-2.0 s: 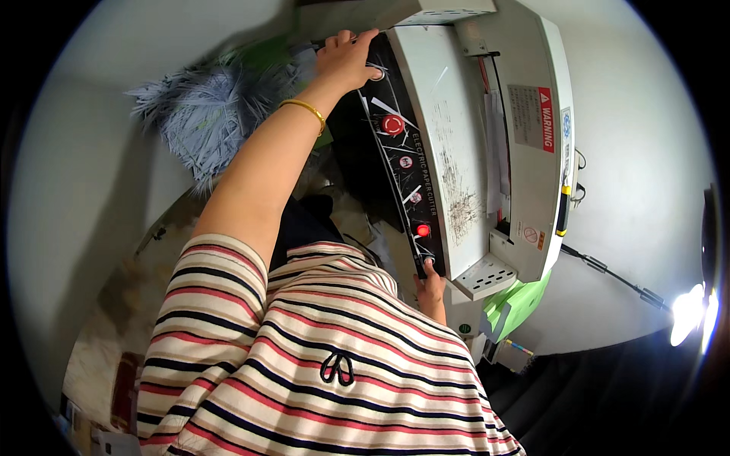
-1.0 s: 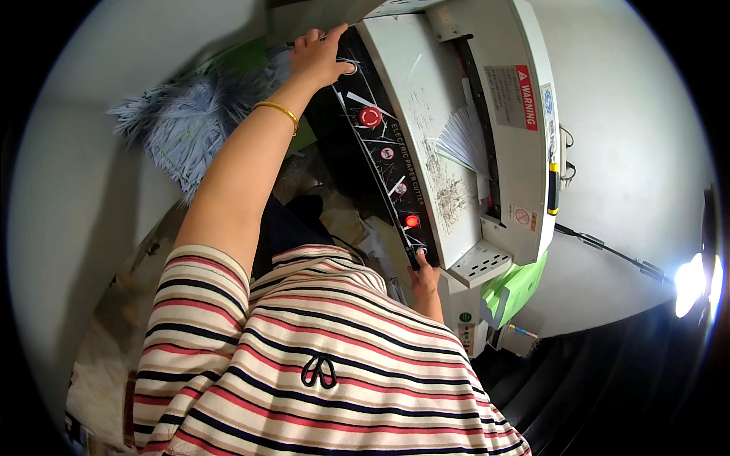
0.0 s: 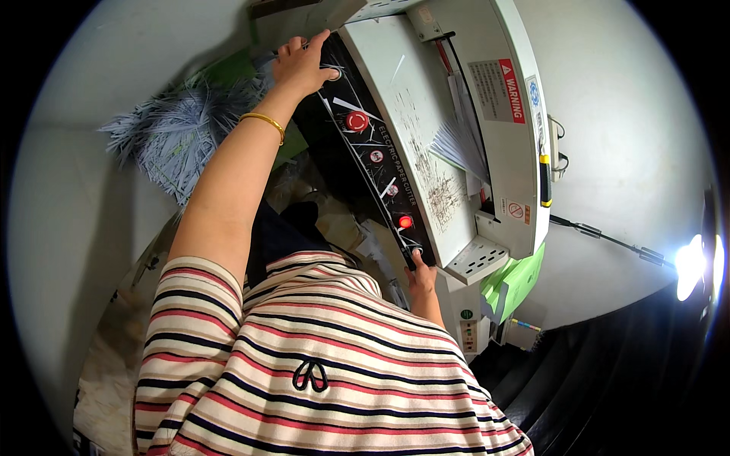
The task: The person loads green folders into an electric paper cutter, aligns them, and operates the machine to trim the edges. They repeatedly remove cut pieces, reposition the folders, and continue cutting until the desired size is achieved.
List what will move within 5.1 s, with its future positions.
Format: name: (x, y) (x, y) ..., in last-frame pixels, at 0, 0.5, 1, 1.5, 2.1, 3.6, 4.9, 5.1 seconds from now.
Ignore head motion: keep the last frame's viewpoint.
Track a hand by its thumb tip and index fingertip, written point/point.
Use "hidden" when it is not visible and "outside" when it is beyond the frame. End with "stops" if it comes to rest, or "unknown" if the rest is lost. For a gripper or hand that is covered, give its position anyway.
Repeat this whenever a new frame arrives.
green bound book: hidden hidden hidden hidden hidden (533, 128) (458, 225) (431, 294)
stack of white paper sheets: (467, 131) (467, 131) (467, 131) (467, 131) (467, 131) (442, 143) (407, 94) (414, 105)
bunch of paper strips: (453, 146) (453, 146) (453, 146) (466, 152) (399, 138) hidden hidden hidden
left hand: (330, 72)/(325, 32) (330, 73)/(325, 32) (325, 73)/(318, 32) (290, 139)/(291, 122) (291, 185)/(284, 136) (432, 113)/(440, 84) (397, 107)/(415, 93) (403, 105)/(418, 76)
right hand: (414, 251)/(421, 248) (413, 251)/(421, 248) (420, 255)/(433, 266) (423, 161)/(455, 150) (354, 172)/(355, 145) (450, 173)/(468, 173) (407, 244)/(402, 227) (379, 311)/(377, 291)

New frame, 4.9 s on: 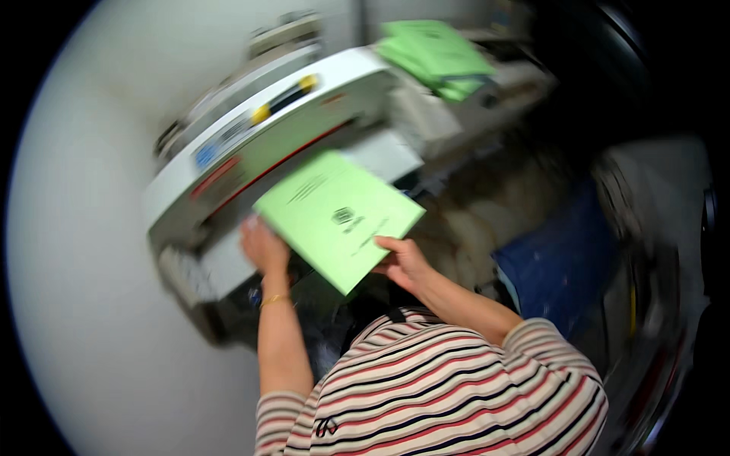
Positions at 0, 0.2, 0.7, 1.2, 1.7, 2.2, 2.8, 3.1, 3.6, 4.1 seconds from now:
green bound book: (340, 219) (413, 234) (528, 313) (567, 293) (547, 278) (547, 278) (547, 278) hidden hidden hidden
green bound book: (439, 51) (439, 51) (439, 51) (439, 51) (439, 51) (440, 49) (500, 222) (475, 250) (396, 228) (339, 218)
stack of white paper sheets: (260, 219) (270, 203) (273, 187) (308, 199) (297, 189) (297, 189) (297, 189) (297, 189) (286, 190) (279, 209)
left hand: (271, 232)/(256, 220) (268, 226)/(242, 219) (279, 204)/(256, 200) (376, 199)/(365, 181) (411, 94)/(399, 95) (424, 74)/(420, 81) (453, 176)/(456, 184) (412, 213)/(418, 216) (310, 207)/(293, 190) (322, 209)/(310, 191)
right hand: (376, 239)/(365, 235) (447, 255)/(431, 249) (520, 325)/(521, 326) (561, 312)/(555, 307) (497, 256)/(493, 257) (502, 246)/(499, 246) (535, 182)/(516, 176) (513, 233)/(491, 230) (470, 221)/(447, 221) (402, 224)/(387, 221)

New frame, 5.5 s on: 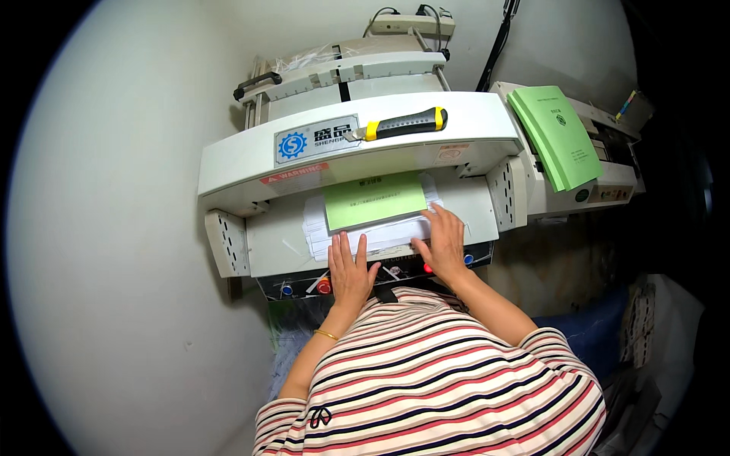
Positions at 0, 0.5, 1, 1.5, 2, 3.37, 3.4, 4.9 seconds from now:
green bound book: (374, 199) (368, 185) (358, 96) (357, 98) (354, 97) (349, 89) stops
stack of white paper sheets: (374, 233) (371, 223) (375, 196) (372, 195) stops
left hand: (376, 265)/(364, 237) (371, 253)/(359, 225) (348, 210)/(351, 194) (336, 190)/(313, 178) (325, 189)/(311, 181) (308, 293)/(286, 282) (308, 292)/(287, 281) (314, 304)/(294, 290)
right hand: (416, 240)/(427, 210) (419, 225)/(425, 202) (414, 191)/(417, 172) (411, 178)/(415, 163) (415, 171)/(419, 159) (469, 264)/(497, 245) (468, 263)/(496, 244) (481, 253)/(501, 230)

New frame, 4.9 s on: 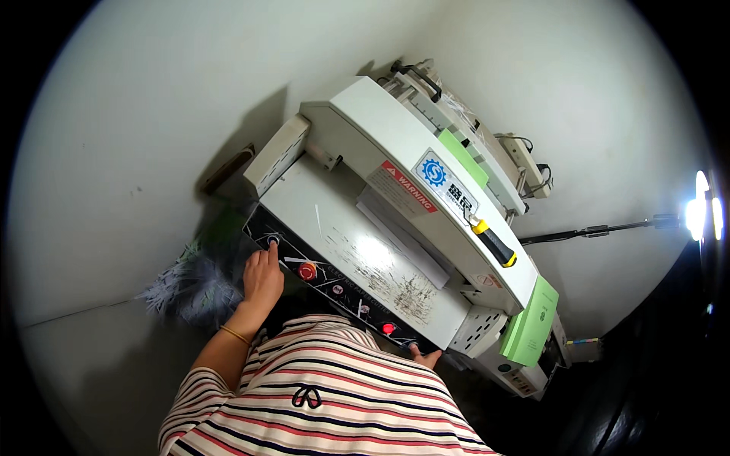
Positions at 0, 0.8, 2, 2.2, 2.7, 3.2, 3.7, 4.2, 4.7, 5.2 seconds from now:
green bound book: (462, 158) (462, 158) (462, 158) (462, 158) (462, 158) (462, 158) (462, 158) (462, 158) (458, 169) (459, 173)
stack of white paper sheets: (401, 238) (401, 238) (401, 238) (401, 238) (401, 238) (401, 238) (401, 238) (401, 238) (408, 247) (413, 259)
bunch of paper strips: hidden (407, 234) (407, 234) (407, 234) (407, 234) (402, 235) (336, 234) (227, 250) hidden hidden
left hand: (275, 269)/(273, 243) (276, 267)/(274, 242) (272, 266)/(272, 241) (272, 265)/(272, 241) (286, 259)/(288, 240) (397, 255)/(403, 239) (258, 286)/(270, 263) (223, 231)/(222, 208) (385, 230)/(380, 192) (373, 232)/(371, 200)
right hand: (411, 345)/(436, 342) (412, 345)/(435, 342) (408, 345)/(435, 344) (408, 345)/(435, 344) (410, 348)/(437, 352) (400, 289)/(421, 277) (399, 286)/(421, 273) (414, 270)/(446, 262) (417, 255)/(441, 248) (408, 277)/(440, 264)

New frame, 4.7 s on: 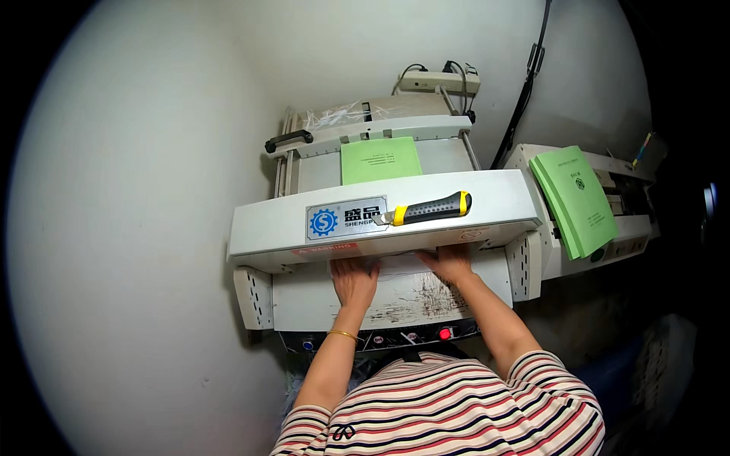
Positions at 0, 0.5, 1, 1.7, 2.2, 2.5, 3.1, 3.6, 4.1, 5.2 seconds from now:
green bound book: (380, 162) (380, 167) (395, 268) (402, 260) (401, 259) (422, 300) (474, 359) (542, 415) (550, 428) (556, 422)
stack of white paper sheets: (399, 263) (395, 280) (386, 325) (345, 351) (345, 351) (337, 320) (380, 300) (398, 289) stops
left hand: (377, 264)/(345, 245) (368, 276)/(343, 258) (370, 307)/(348, 293) (373, 303)/(347, 284) (388, 331)/(392, 316) (389, 328)/(387, 309) (389, 314)/(386, 301) (520, 435)/(541, 426) (542, 411)/(542, 409) (531, 421)/(526, 422)
right hand: (419, 256)/(436, 229) (426, 281)/(441, 246) (437, 291)/(446, 293) (415, 275)/(409, 282) (405, 273)/(401, 280) (448, 325)/(439, 319) (504, 392)/(494, 377) (549, 429)/(539, 419) (549, 435)/(542, 428) (547, 429)/(541, 420)

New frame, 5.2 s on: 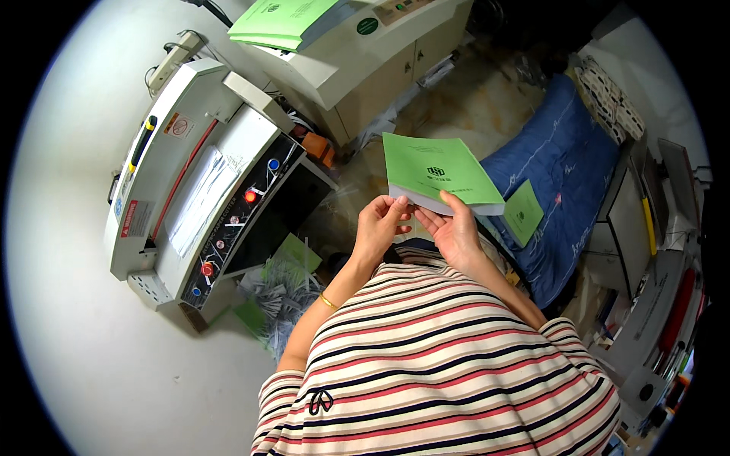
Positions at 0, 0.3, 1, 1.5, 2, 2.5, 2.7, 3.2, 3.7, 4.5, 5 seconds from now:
green bound book: (440, 174) (440, 173) (434, 174) (435, 177) (437, 176) (479, 223) (517, 233) (521, 185) stops
green bound book: (285, 18) (285, 18) (285, 18) (285, 18) (285, 18) (285, 18) (285, 18) (285, 18) (285, 18) (296, 9) outside
left hand: (402, 197)/(405, 203) (368, 192)/(375, 195) (402, 206)/(403, 209) (385, 205)/(392, 207) (329, 196)/(336, 207) (292, 238)/(300, 242) (292, 237)/(301, 240) (332, 196)/(340, 198) (296, 81)/(294, 72) (325, 40)/(317, 20) (333, 6)/outside
right hand: (445, 191)/(435, 190) (444, 189)/(434, 189) (440, 192)/(430, 191) (439, 192)/(430, 193) (441, 193)/(433, 193) (487, 235)/(479, 237) (519, 245)/(514, 247) (511, 218)/(503, 218) (330, 43)/(339, 50) (339, 22)/(344, 29) outside

